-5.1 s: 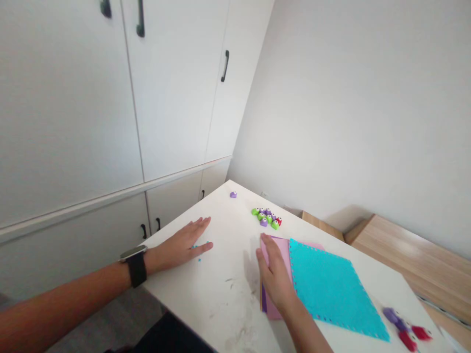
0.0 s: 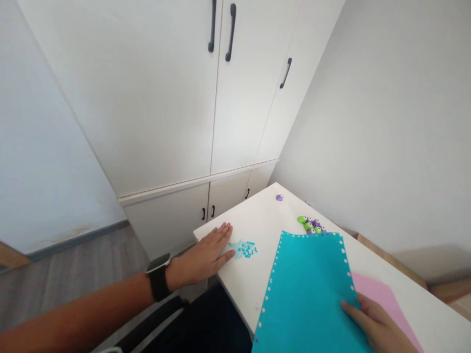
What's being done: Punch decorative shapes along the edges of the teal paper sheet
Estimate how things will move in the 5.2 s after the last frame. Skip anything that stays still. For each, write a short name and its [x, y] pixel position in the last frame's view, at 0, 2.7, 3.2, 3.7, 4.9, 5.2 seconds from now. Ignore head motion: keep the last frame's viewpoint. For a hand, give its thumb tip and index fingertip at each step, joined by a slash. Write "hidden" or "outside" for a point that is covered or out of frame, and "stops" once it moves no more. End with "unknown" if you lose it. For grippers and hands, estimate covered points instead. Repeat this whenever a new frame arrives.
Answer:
teal paper sheet with punched edges: hidden [160, 302] [177, 306] [189, 309] [201, 305] [204, 309]
pile of teal paper cutouts: [244, 250] [218, 247] [225, 255] stops
left hand: [232, 256]/[234, 231] [131, 325]/[154, 317] unknown

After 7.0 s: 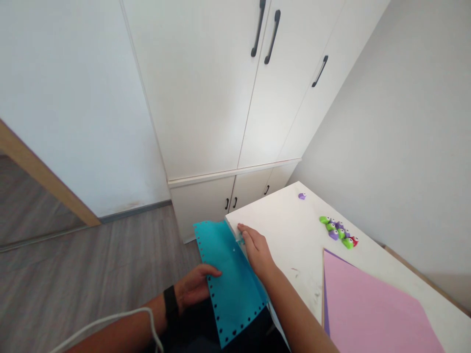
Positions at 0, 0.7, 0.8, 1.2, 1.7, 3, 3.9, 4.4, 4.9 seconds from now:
teal paper sheet with punched edges: [230, 279] [228, 280] [228, 280] [228, 281] [226, 282] [227, 279] [211, 272] [182, 251] [243, 220]
pile of teal paper cutouts: [240, 242] [238, 248] [238, 249] [237, 248] [240, 262] [240, 257] [225, 252] [196, 231] [255, 209]
left hand: [223, 275]/[236, 259] [221, 278]/[236, 259] [221, 277]/[235, 260] [220, 278]/[234, 261] [221, 280]/[236, 263] [217, 277]/[232, 262] [196, 271]/[211, 256] [166, 249]/[179, 239] [229, 203]/[235, 202]
right hand: [245, 231]/[238, 225] [240, 237]/[232, 233] [242, 238]/[233, 234] [242, 238]/[234, 233] [243, 249]/[235, 241] [262, 309]/[255, 310] [242, 290]/[238, 285] [214, 261]/[210, 259] [268, 245]/[265, 242]

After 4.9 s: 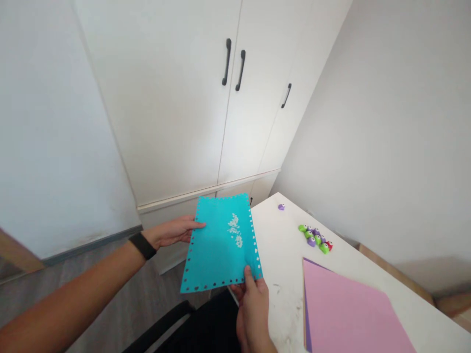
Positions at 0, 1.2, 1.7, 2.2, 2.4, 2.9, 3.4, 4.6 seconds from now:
teal paper sheet with punched edges: [222, 242] [263, 239] [264, 231] stops
pile of teal paper cutouts: [235, 229] [270, 236] [275, 235] stops
red craft punch: hidden outside outside outside outside outside [356, 268] [359, 273]
left hand: [207, 226]/[214, 224] [286, 226]/[285, 217] unknown

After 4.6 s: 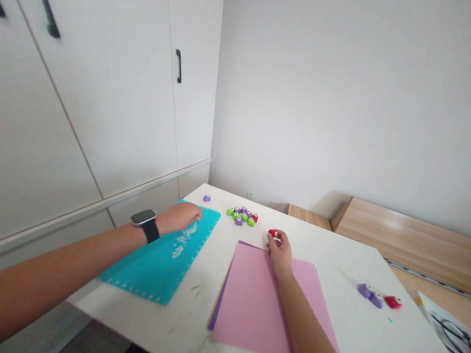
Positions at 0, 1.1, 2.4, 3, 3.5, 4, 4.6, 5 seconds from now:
red craft punch: [273, 234] [271, 235] [258, 221] [253, 226] [252, 223] [253, 222] [247, 227] [241, 231]
pink paper sheet: [269, 298] [269, 298] [247, 285] [244, 278] [243, 278] [244, 279] [245, 280] [247, 282]
left hand: [200, 217]/[196, 223] [248, 272]/[242, 246] [245, 238]/[245, 243] [245, 232]/[246, 238] [245, 232]/[246, 239] [246, 234]/[246, 240] [247, 237]/[247, 242] [246, 232]/[246, 235]
right hand: [271, 234]/[273, 232] [268, 235]/[271, 233] [259, 223]/[260, 217] [251, 236]/[252, 223] [250, 232]/[254, 218] [251, 228]/[254, 217] [247, 233]/[247, 226] [243, 238]/[242, 229]

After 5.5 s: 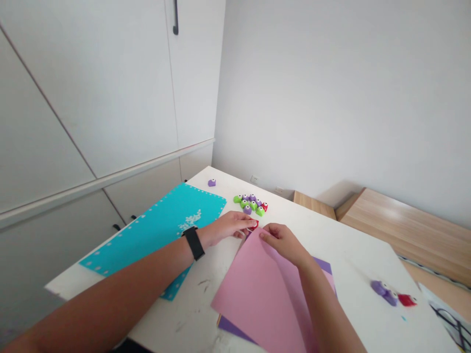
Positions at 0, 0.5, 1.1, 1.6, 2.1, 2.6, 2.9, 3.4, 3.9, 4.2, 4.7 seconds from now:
pink paper sheet: [269, 291] [269, 294] [271, 295] [274, 294] [278, 295] [279, 296] [279, 294] [279, 294] [274, 294] stops
left hand: [258, 222]/[258, 227] [256, 221]/[257, 224] [262, 232]/[262, 232] [262, 234]/[262, 234] [261, 234]/[261, 233] [260, 232]/[262, 230] [261, 231]/[261, 230] [261, 231]/[260, 231] [261, 229]/[263, 227] [259, 222]/[262, 222] [261, 229]/[262, 225]
right hand: [262, 233]/[266, 239] [266, 228]/[269, 237] [265, 229]/[263, 239] [267, 232]/[270, 226] [267, 231]/[270, 225] [267, 230]/[269, 226] [267, 229]/[268, 226] [266, 229]/[264, 231] [267, 229]/[265, 233] [267, 227]/[266, 232] [264, 229]/[264, 236]

